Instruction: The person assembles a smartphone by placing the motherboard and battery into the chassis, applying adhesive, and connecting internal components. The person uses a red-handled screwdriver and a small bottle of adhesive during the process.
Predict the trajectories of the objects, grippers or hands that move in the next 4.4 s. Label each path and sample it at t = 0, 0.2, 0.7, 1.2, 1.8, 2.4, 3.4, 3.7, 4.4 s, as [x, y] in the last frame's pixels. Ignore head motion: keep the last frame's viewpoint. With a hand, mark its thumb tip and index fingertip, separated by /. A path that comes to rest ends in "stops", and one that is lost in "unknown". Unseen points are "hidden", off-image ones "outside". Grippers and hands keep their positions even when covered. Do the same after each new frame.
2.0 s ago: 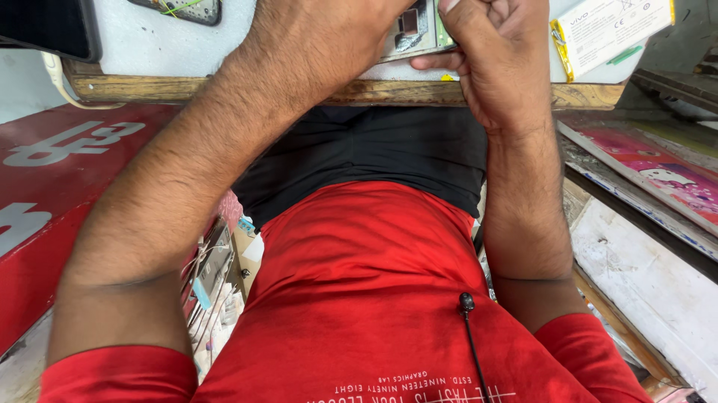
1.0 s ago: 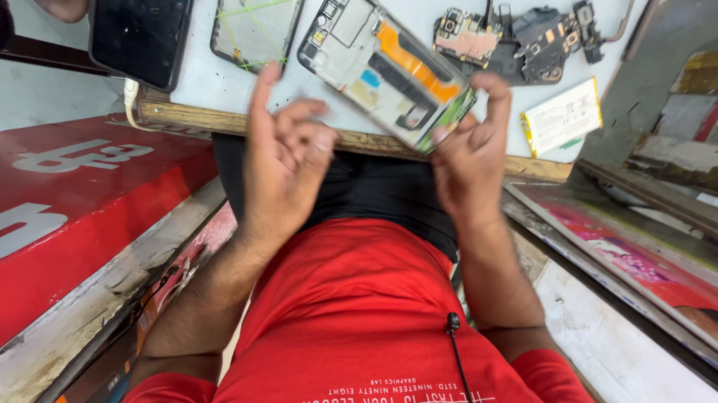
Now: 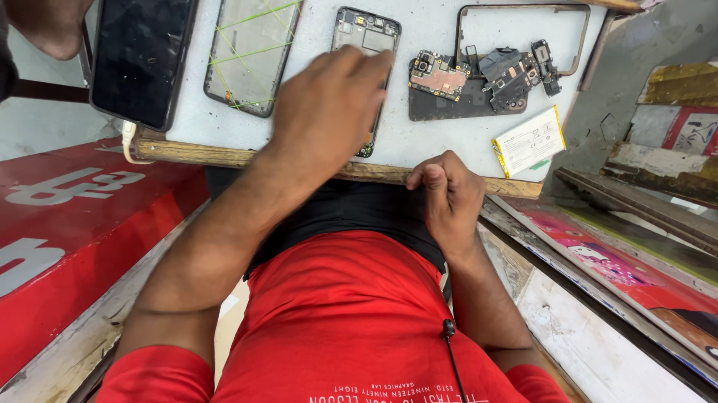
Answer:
copper-shielded motherboard: [439, 76] [439, 76] [351, 2] [356, 25] [323, 18] [309, 37] stops
small black speaker cover: [546, 67] [546, 67] [546, 67] [546, 67] [546, 67] [546, 67] [546, 67] [560, 63] [384, 156]
left hand: [379, 100]/[383, 55] [413, 88]/[424, 43] outside/[326, 4] [331, 5]/[324, 8] outside/[286, 12] [362, 123]/[357, 87] [357, 131]/[360, 105] [353, 128]/[358, 114] [370, 170]/[370, 144]
right hand: [432, 162]/[425, 179] [436, 156]/[423, 172] [405, 154]/[406, 147] [363, 148]/[367, 131] [385, 141]/[382, 128] [409, 136]/[403, 124] [540, 107]/[560, 85] [565, 90]/[572, 81] [407, 153]/[404, 134]

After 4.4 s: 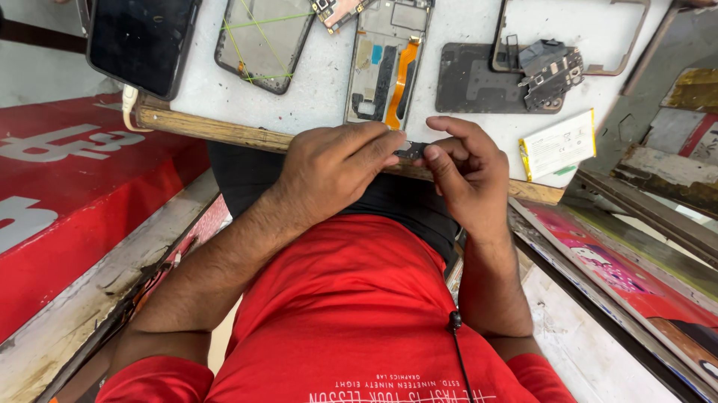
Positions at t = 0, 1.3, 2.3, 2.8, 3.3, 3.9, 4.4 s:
phone chassis with orange flex cable: [387, 65] [388, 77] [386, 80] [388, 74] [384, 76] [412, 71] [442, 84]
small black speaker cover: [411, 151] [364, 96] [381, 142] [378, 135] [374, 135] [387, 136] [396, 143]
left hand: [394, 164]/[398, 137] [346, 104]/[341, 102] [365, 143]/[357, 141] [362, 142]/[364, 121] [355, 128]/[346, 86] [377, 135]/[374, 84] [383, 141]/[382, 119]
right hand: [433, 148]/[431, 128] [409, 139]/[412, 122] [410, 134]/[409, 120] [402, 139]/[405, 120] [398, 141]/[404, 117] [412, 145]/[445, 98] [408, 146]/[411, 133]

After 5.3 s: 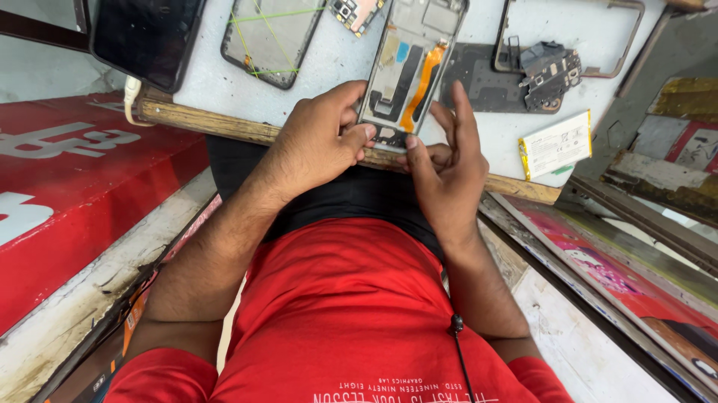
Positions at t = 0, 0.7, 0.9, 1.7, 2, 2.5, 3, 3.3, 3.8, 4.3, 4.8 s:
left hand: [373, 128]/[377, 94] [380, 130]/[371, 57] [338, 25]/outside outside outside outside outside outside outside outside outside
right hand: [416, 140]/[458, 89] [396, 154]/[395, 137] [395, 151]/[395, 136] [394, 151]/[394, 136] [394, 151]/[392, 137] stops

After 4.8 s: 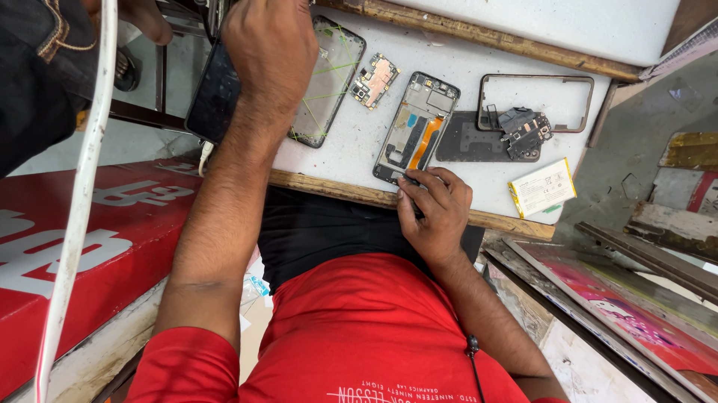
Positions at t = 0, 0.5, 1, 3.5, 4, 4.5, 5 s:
right hand: [403, 192]/[402, 182] [404, 192]/[404, 182] [404, 191]/[402, 181] [486, 74]/[485, 68] [422, 213]/[419, 206] [405, 207]/[401, 191] [379, 208]/[389, 176]

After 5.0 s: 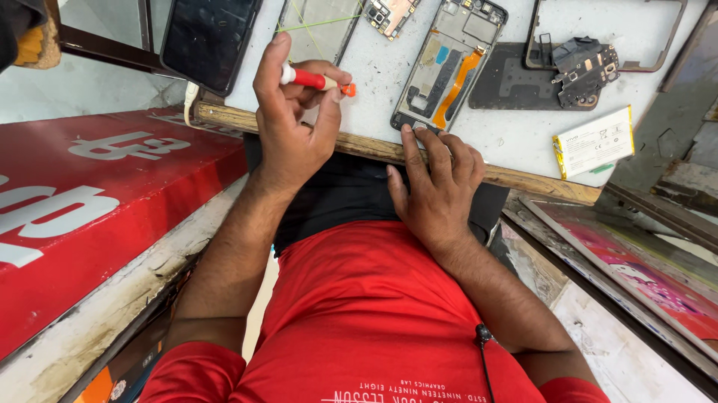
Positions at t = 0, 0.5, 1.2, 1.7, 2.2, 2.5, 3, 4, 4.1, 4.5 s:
red-handled screwdriver: [316, 81] [327, 67] [351, 96] [359, 98] [357, 95] [356, 96] [355, 97] [375, 126] stops
left hand: [334, 89]/[285, 40] [346, 74]/[303, 33] [370, 104]/[331, 60] [376, 106]/[341, 61] [375, 103]/[339, 61] [374, 103]/[338, 61] [374, 105]/[336, 64] [396, 139]/[358, 88] [397, 140]/[359, 89] [400, 139]/[364, 90]
right hand: [392, 167]/[405, 131] [386, 181]/[407, 134] [379, 199]/[397, 142] [379, 203]/[397, 147] [380, 203]/[397, 146] [380, 201]/[397, 147] [383, 196]/[398, 147] [413, 151]/[420, 144] stops

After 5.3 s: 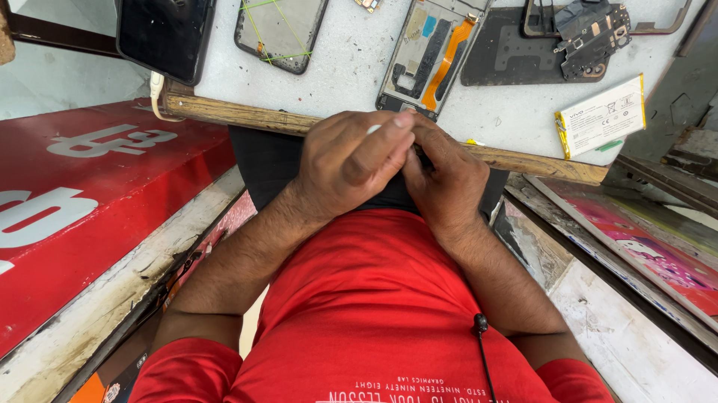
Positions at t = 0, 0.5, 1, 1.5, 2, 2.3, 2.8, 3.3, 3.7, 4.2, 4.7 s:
phone chassis with orange flex cable: [433, 49] [435, 48] [436, 49] [436, 49] [437, 49] [437, 50] [435, 50] [440, 53] [442, 45] [444, 40] [443, 36]
red-handled screwdriver: [375, 130] [360, 119] [351, 95] [353, 96] [363, 97] [383, 105] hidden hidden hidden hidden hidden
left hand: [415, 138]/[402, 118] [389, 116]/[353, 98] [380, 90]/[342, 66] [381, 92]/[344, 72] [392, 104]/[369, 91] [395, 111]/[406, 114] [392, 109]/[424, 98] [389, 111]/[424, 89] [407, 111]/[430, 80] [409, 112]/[427, 76] [393, 106]/[426, 84]
right hand: [402, 142]/[410, 128] [398, 141]/[407, 130] [401, 140]/[408, 132] [403, 139]/[408, 133] [403, 140]/[408, 132] [405, 140]/[408, 131] [404, 139]/[407, 131] [406, 140]/[409, 132] [407, 141]/[411, 127] [392, 161]/[405, 131] [392, 165]/[403, 133]

